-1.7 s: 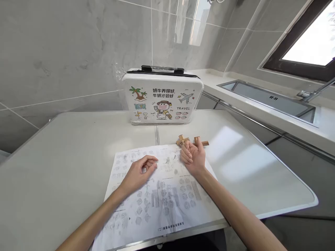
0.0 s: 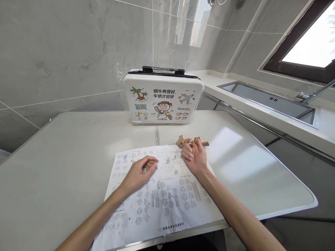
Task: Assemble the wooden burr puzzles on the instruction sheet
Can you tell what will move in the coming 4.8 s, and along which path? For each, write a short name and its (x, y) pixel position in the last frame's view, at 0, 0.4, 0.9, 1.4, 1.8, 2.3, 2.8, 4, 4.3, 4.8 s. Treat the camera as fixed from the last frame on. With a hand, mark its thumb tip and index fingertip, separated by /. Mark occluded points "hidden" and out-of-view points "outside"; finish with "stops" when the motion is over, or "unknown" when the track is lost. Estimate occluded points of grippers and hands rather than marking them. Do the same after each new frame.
wooden cross puzzle of flat slats: (201, 143) (202, 143) (178, 151) (162, 173) (155, 164) (155, 164) (157, 167) stops
left hand: (158, 165)/(159, 164) (158, 164)/(159, 164) (158, 167)/(158, 160) (165, 195)/(164, 158) (161, 181)/(155, 151) (163, 182)/(155, 151) (164, 187)/(157, 154) (163, 183)/(157, 153) (163, 181)/(157, 154) (165, 187)/(158, 157)
right hand: (196, 138)/(192, 143) (194, 138)/(190, 145) (168, 161)/(172, 170) (158, 179)/(160, 184) (168, 165)/(166, 171) (165, 161)/(172, 171) (165, 165)/(172, 173) (165, 163)/(172, 173) (165, 163)/(171, 172) (165, 165)/(172, 176)

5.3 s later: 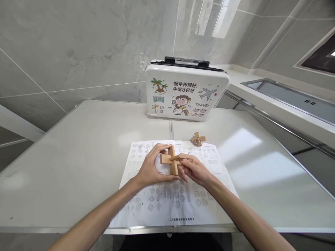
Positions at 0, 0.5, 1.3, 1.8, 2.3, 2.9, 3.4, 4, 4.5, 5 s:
wooden cross puzzle of flat slats: (173, 160) (174, 162) (173, 157) (174, 156) (176, 151) (178, 151) (178, 150) (182, 155) (174, 160) (173, 161)
left hand: (180, 179)/(173, 147) (179, 184)/(175, 148) (175, 168)/(176, 149) (176, 168)/(177, 155) (167, 148)/(174, 154) (175, 154)/(169, 164) (175, 154)/(171, 164) (173, 158)/(173, 163) (179, 178)/(178, 151) (178, 183)/(177, 150)
right hand: (179, 158)/(177, 166) (181, 160)/(179, 168) (180, 160)/(181, 167) (180, 158)/(182, 165) (183, 154)/(188, 165) (182, 157)/(185, 165) (184, 155)/(187, 164) (186, 161)/(188, 171) (179, 165)/(183, 179) (178, 164)/(185, 179)

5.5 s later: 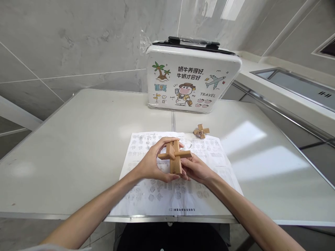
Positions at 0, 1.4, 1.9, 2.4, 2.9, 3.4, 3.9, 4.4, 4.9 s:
wooden cross puzzle of flat slats: (174, 155) (174, 155) (173, 153) (173, 153) (172, 153) (170, 155) (169, 155) (169, 156) (168, 152)
left hand: (179, 181)/(180, 142) (173, 171)/(179, 142) (171, 169)/(178, 141) (172, 169)/(179, 141) (170, 166)/(178, 140) (175, 176)/(179, 141) (175, 170)/(178, 142) stops
right hand: (178, 158)/(181, 168) (181, 152)/(184, 160) (181, 150)/(184, 159) (180, 151)/(183, 158) (180, 153)/(183, 160) (179, 158)/(177, 160) (179, 158)/(179, 159) (181, 158)/(178, 158) (181, 156)/(176, 156)

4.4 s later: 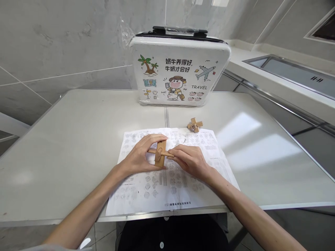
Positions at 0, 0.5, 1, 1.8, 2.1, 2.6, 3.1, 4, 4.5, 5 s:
wooden cross puzzle of flat slats: (160, 153) (160, 150) (162, 148) (161, 147) (155, 140) (153, 138) (157, 141) (169, 150) stops
flat notched wooden slat: hidden hidden hidden (168, 142) (174, 131) (173, 142) (159, 140) stops
left hand: (167, 168)/(168, 140) (166, 166)/(168, 138) (169, 169)/(167, 135) (169, 168)/(160, 132) (159, 151)/(157, 131) (140, 135)/(158, 133) (151, 143)/(161, 134) (168, 167)/(168, 138) (168, 149)/(173, 144) (169, 150)/(170, 148)
right hand: (173, 155)/(170, 155) (173, 153)/(168, 153) (170, 151)/(168, 146) (176, 146)/(174, 139) (182, 136)/(182, 131) (171, 145)/(171, 140) (173, 145)/(171, 137) (170, 150)/(165, 147) (170, 152)/(164, 148) (169, 154)/(164, 150)

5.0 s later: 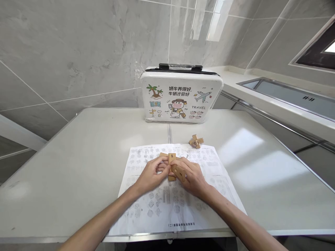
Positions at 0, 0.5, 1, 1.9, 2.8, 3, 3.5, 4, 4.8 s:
wooden cross puzzle of flat slats: (173, 167) (170, 165) (168, 162) (170, 169) (168, 168) (168, 171) (164, 169) (140, 157) (138, 163)
flat notched wooden slat: (165, 156) (165, 156) (165, 156) (165, 156) (171, 162) (171, 163) (164, 162) (139, 152) (136, 156)
flat notched wooden slat: (180, 173) (183, 170) (182, 148) (177, 153) (173, 155) (172, 157) (168, 155) (138, 148) (134, 151)
left hand: (174, 166)/(175, 164) (172, 166)/(174, 163) (166, 161)/(172, 159) (173, 170)/(169, 169) (169, 165)/(168, 164) (170, 168)/(167, 167) (169, 174)/(167, 154) (146, 158)/(137, 146) (165, 183)/(168, 174)
right hand: (174, 169)/(170, 166) (175, 168)/(171, 163) (185, 153)/(184, 161) (181, 154)/(178, 153) (179, 154)/(172, 153) (178, 155)/(171, 154) (183, 151)/(178, 147) (182, 153)/(178, 150) (195, 145)/(195, 136)

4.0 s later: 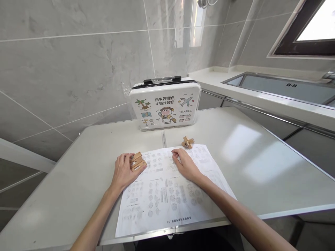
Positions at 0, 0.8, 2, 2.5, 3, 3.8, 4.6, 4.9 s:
small chunky wooden burr puzzle: (187, 143) (186, 143) (171, 196) (168, 204) (166, 200) (167, 198) (163, 192) (164, 191)
left hand: (144, 166)/(136, 156) (161, 185)/(163, 177) (174, 212)/(170, 184) (176, 225)/(167, 192) (175, 215)/(166, 190) (170, 205)/(169, 191) (164, 199)/(158, 181) (165, 200)/(158, 181)
right hand: (175, 156)/(171, 154) (185, 147)/(186, 139) (178, 200)/(175, 198) (173, 210)/(168, 203) (172, 205)/(169, 196) (171, 212)/(167, 193) (168, 201)/(172, 183) (167, 200)/(173, 179)

